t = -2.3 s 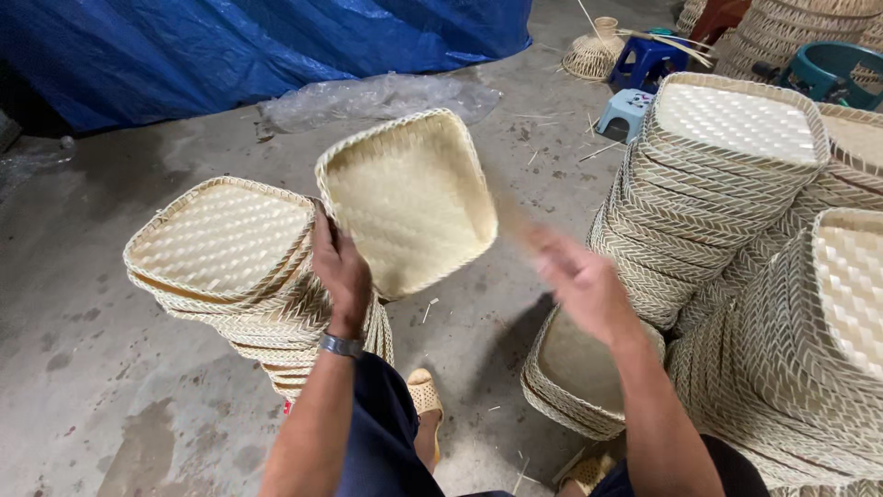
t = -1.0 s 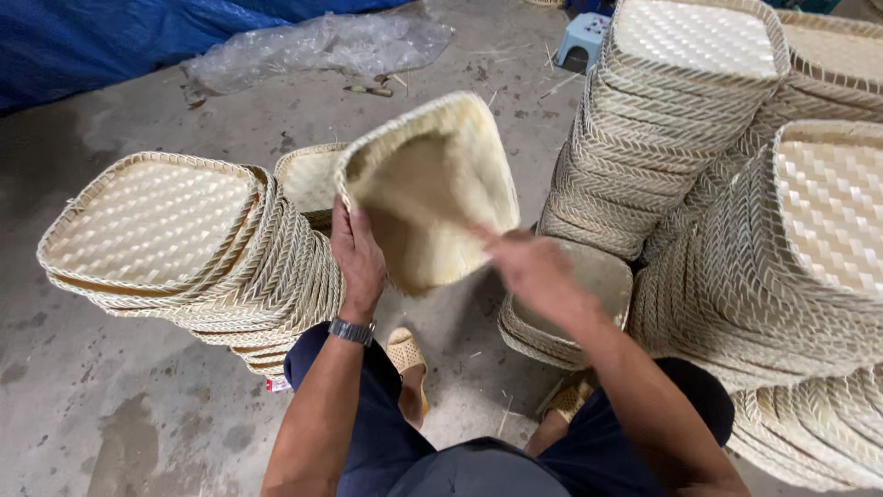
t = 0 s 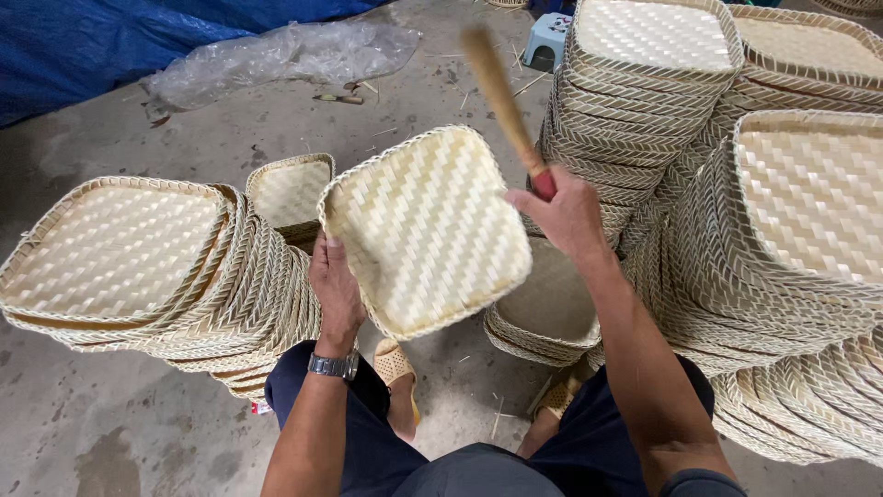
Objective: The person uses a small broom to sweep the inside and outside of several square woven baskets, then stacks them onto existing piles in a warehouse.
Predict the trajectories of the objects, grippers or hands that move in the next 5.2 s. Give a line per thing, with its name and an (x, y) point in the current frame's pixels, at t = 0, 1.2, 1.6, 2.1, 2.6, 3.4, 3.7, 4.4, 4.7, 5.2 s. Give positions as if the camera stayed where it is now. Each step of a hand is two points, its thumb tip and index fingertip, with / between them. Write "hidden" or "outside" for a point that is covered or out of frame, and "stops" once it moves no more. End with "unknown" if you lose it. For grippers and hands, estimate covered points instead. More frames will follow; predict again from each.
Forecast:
small straw broom with red handle: (510, 117) (403, 278) (547, 157) (514, 150) (479, 287) (458, 261) (515, 237) (521, 208) (467, 253) (454, 250)
square woven bamboo basket: (426, 232) (413, 219) (445, 244) (451, 271) (393, 210) (363, 187) (357, 200) (502, 270) (547, 283) (532, 288)
left hand: (333, 238)/(342, 219) (378, 271)/(369, 248) (377, 291)/(381, 276) (374, 251)/(388, 240) (343, 233)/(343, 218) (309, 233)/(301, 212) (297, 241)/(301, 227) (487, 317)/(496, 310) (510, 342)/(519, 333) (493, 332)/(494, 327)
right hand: (511, 196)/(539, 191) (464, 305)/(454, 278) (534, 218)/(533, 218) (512, 224)/(507, 209) (517, 313)/(500, 309) (486, 314)/(474, 293) (542, 292)/(534, 277) (543, 264)/(544, 233) (500, 299)/(500, 269) (492, 301)/(489, 261)

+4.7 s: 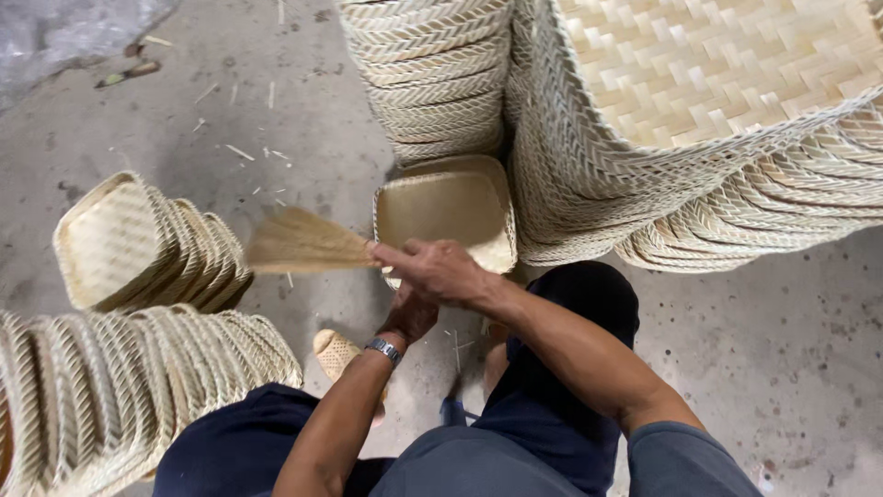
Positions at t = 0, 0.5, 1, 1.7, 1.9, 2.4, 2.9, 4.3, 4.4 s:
small straw broom with red handle: (328, 248) (310, 255) (315, 248) (348, 237) (354, 246) (376, 251) (373, 243) (257, 43) (243, 53)
square woven bamboo basket: outside outside outside outside outside outside outside (229, 229) (277, 234)
left hand: (438, 294)/(442, 282) (425, 282)/(425, 274) (410, 255)/(415, 245) (339, 299)/(314, 281) (95, 423)/(52, 430) outside outside (115, 358)/(61, 343) (63, 353)/outside
right hand: (392, 278)/(375, 247) (384, 284)/(355, 247) (382, 285)/(362, 245) (410, 269)/(391, 243) (415, 273)/(396, 244) (431, 270)/(413, 245) (429, 268)/(412, 241) (298, 167)/(312, 149) (301, 165)/(318, 141)

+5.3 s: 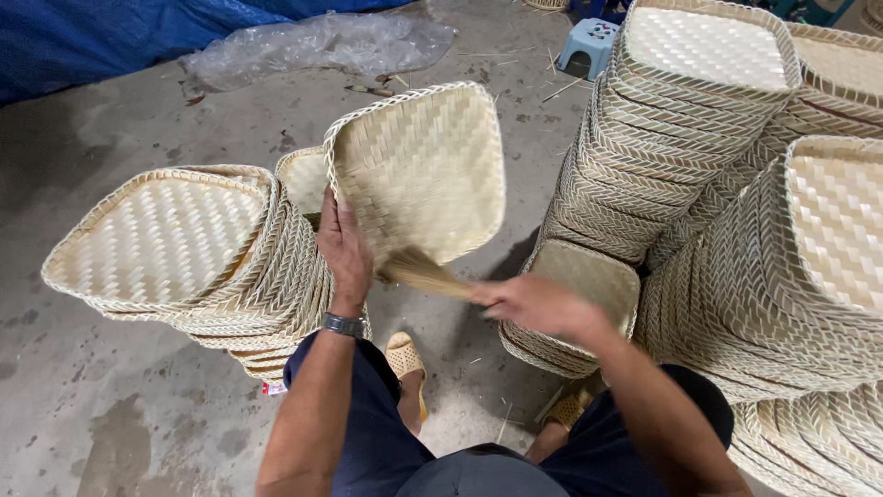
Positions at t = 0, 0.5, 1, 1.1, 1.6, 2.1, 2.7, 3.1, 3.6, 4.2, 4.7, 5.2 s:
small straw broom with red handle: (435, 279) (498, 207) (562, 86) (581, 107) (546, 133) (512, 198) (593, 161) (583, 157) (478, 216) (550, 185) (543, 134) (598, 234)
square woven bamboo basket: (417, 177) (392, 175) (448, 229) (451, 234) (474, 247) (446, 231) (466, 240) (488, 262) (462, 254) (409, 197) (445, 216) (466, 225)
left hand: (347, 203)/(334, 183) (337, 213)/(330, 193) (381, 228)/(375, 207) (377, 235)/(373, 215) (482, 349)/(482, 282) (414, 263)/(418, 256) (402, 267)/(397, 249) (348, 232)/(393, 238) (392, 237)/(401, 237) (336, 220)/(346, 224) (388, 240)/(397, 240) (466, 280)/(469, 270)
right hand: (486, 309)/(465, 292) (544, 250)/(532, 239) (566, 187)/(580, 142) (569, 191)/(587, 166) (540, 209)/(548, 214) (549, 266)/(534, 238) (574, 226)/(575, 227) (584, 238)/(571, 223) (545, 263)/(535, 227) (584, 260)/(568, 232) (554, 229)/(540, 209) (617, 304)/(628, 272)

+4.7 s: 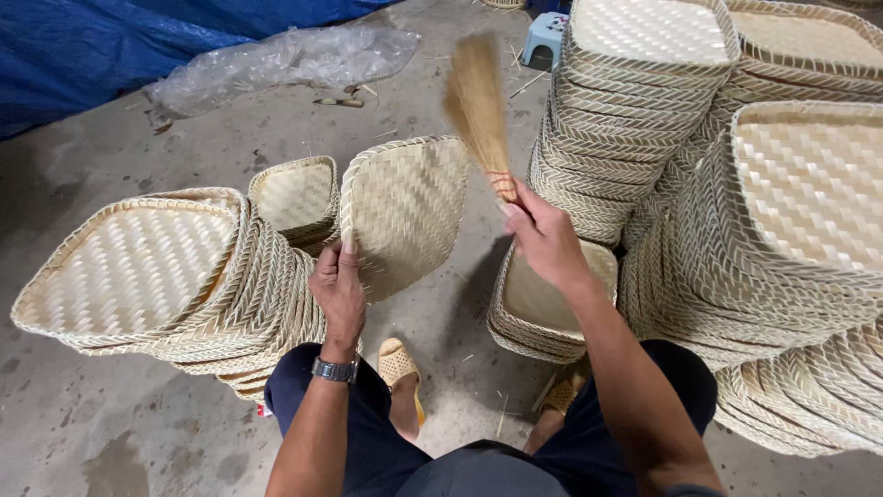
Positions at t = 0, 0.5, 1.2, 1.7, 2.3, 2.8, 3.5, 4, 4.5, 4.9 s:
small straw broom with red handle: (486, 124) (558, 216) (462, 260) (455, 259) (466, 247) (480, 270) (479, 277) (244, 160) (309, 174) (393, 240)
square woven bamboo basket: (403, 215) (429, 220) (553, 264) (555, 260) (553, 273) stops
square woven bamboo basket: (127, 268) (127, 268) (127, 268) (127, 268) (127, 268) (127, 268) (107, 247) (289, 188) (347, 171) (315, 168)
left hand: (350, 245)/(360, 244) (434, 276)/(436, 266) (518, 350)/(525, 319) (526, 338)/(528, 327) (489, 307)/(479, 300) (215, 294)/(210, 289) (5, 283)/(10, 289) (187, 199)/(162, 167) (262, 197)/(238, 173) (251, 205)/(224, 180)
right hand: (507, 216)/(494, 198) (583, 283)/(590, 250) (502, 305)/(501, 276) (501, 302)/(490, 278) (509, 299)/(506, 269) (517, 313)/(518, 284) (515, 316)/(516, 290) (374, 199)/(337, 170) (391, 220)/(377, 211) (454, 231)/(429, 236)

